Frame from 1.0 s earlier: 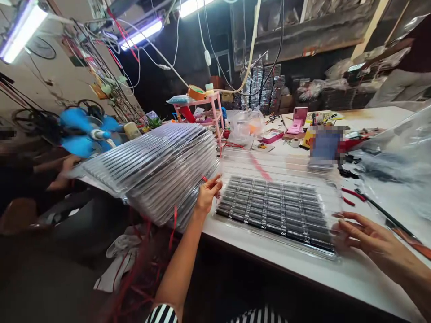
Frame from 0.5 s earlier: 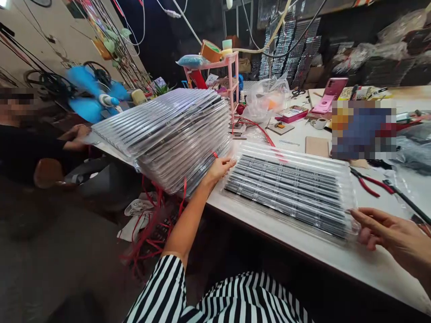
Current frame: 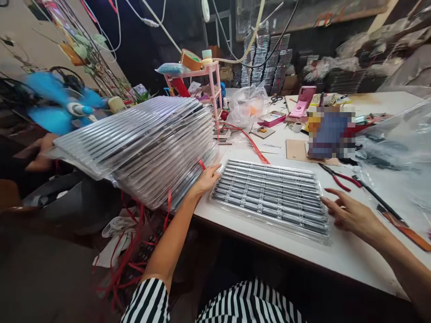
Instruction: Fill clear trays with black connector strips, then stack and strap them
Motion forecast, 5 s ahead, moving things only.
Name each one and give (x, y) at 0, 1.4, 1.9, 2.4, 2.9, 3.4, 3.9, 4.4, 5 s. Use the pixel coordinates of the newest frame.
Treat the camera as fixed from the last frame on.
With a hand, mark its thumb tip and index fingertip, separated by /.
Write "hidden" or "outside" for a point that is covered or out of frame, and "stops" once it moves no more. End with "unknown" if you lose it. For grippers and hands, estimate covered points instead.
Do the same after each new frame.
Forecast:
clear tray of black connector strips: (269, 197) (264, 191) (337, 275) outside outside outside outside outside outside
left hand: (221, 174)/(223, 166) (228, 174)/(225, 166) (288, 193)/(285, 181) outside outside outside outside outside outside

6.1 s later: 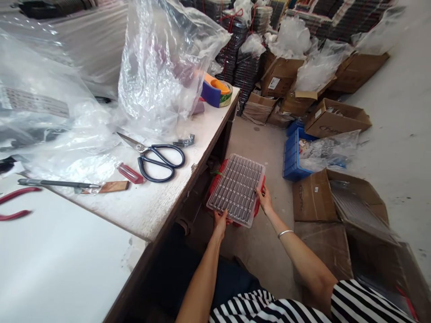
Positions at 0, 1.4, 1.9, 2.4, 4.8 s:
green strap: (260, 190) (260, 190) (244, 149) (242, 147) hidden
left hand: (226, 210)/(226, 209) (230, 209)/(231, 219) stops

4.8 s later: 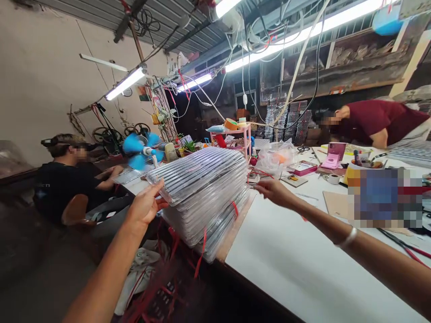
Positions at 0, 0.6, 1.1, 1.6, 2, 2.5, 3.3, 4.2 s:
clear tray of black connector strips: hidden (185, 181) (285, 284) (321, 273) (327, 279) (328, 273) (325, 268) (328, 261)
clear ribbed plastic tray cover: hidden (185, 179) (287, 281) (322, 271) (328, 276) (329, 270) (327, 265) (259, 173)
small pink paper slip: hidden hidden (269, 251) (296, 257) (298, 259) (296, 257) stops
right hand: (253, 186)/(260, 193) (228, 163)/(229, 169) (401, 288)/(365, 268) (413, 309)/(429, 319) outside (424, 315)/(405, 290) outside/(419, 290) (325, 263)/(321, 263)

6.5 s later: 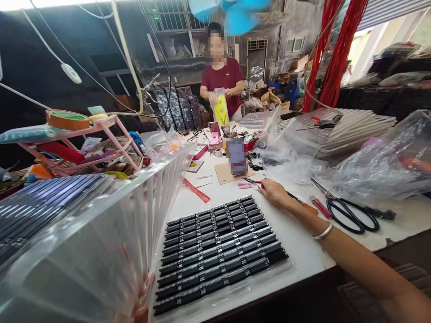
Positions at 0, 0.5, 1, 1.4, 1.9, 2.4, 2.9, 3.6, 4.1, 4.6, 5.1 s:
clear ribbed plastic tray cover: hidden hidden hidden (106, 224) (113, 215) (120, 206) (127, 198) (112, 206) (124, 198) (134, 186) (237, 210)
right hand: (258, 188)/(262, 186) (255, 188)/(258, 188) (271, 180)/(269, 180) (258, 192)/(261, 190) (263, 183)/(262, 182) (241, 251)/(231, 226) (244, 253)/(236, 225) (281, 254)/(274, 228) (285, 257)/(271, 245) (226, 276)/(218, 257) (288, 209)/(270, 185)

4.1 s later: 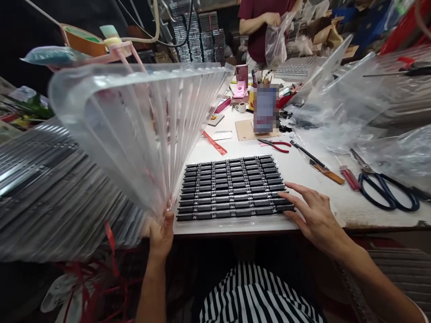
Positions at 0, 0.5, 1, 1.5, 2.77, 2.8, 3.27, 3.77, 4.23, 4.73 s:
clear tray of black connector strips: (232, 188) (232, 188) (232, 188) (231, 190) (255, 196) (248, 182) (232, 189) (232, 188) (233, 188) (231, 185)
clear ribbed plastic tray cover: (145, 130) (152, 120) (254, 159) (231, 188) (254, 194) (248, 185) hidden hidden hidden hidden
clear ribbed plastic tray cover: hidden hidden hidden hidden hidden hidden (232, 187) (231, 185) (231, 187) (253, 117)
left hand: (170, 210)/(176, 199) (167, 212)/(169, 196) (196, 227)/(177, 195) (178, 198)/(176, 187) (155, 208)/(165, 200) (150, 198)/(162, 195) (179, 180)/(178, 182) (178, 194)/(178, 184) (178, 202)/(179, 190) (163, 217)/(168, 208)
right hand: (290, 208)/(279, 197) (232, 209)/(227, 195) (316, 164)/(299, 139) (279, 178)/(275, 167) unknown

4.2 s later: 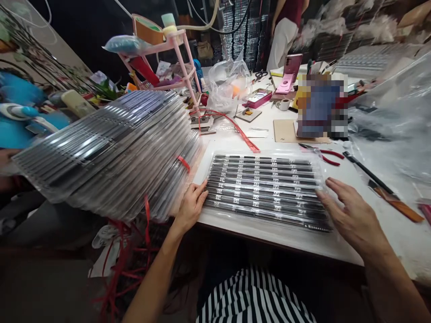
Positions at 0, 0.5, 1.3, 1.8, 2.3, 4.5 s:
clear ribbed plastic tray cover: (264, 189) (308, 117) (355, 136) (355, 143) (360, 146) (264, 190)
left hand: (207, 191)/(208, 180) (195, 203)/(201, 196) (320, 229)/(322, 228) (305, 225)/(309, 223) (252, 226)/(259, 220) (200, 185)/(204, 178)
right hand: (321, 191)/(322, 181) (391, 183)/(375, 168) (404, 217)/(400, 201) (404, 221)/(400, 202) (408, 221)/(402, 203) (327, 191)/(328, 180)

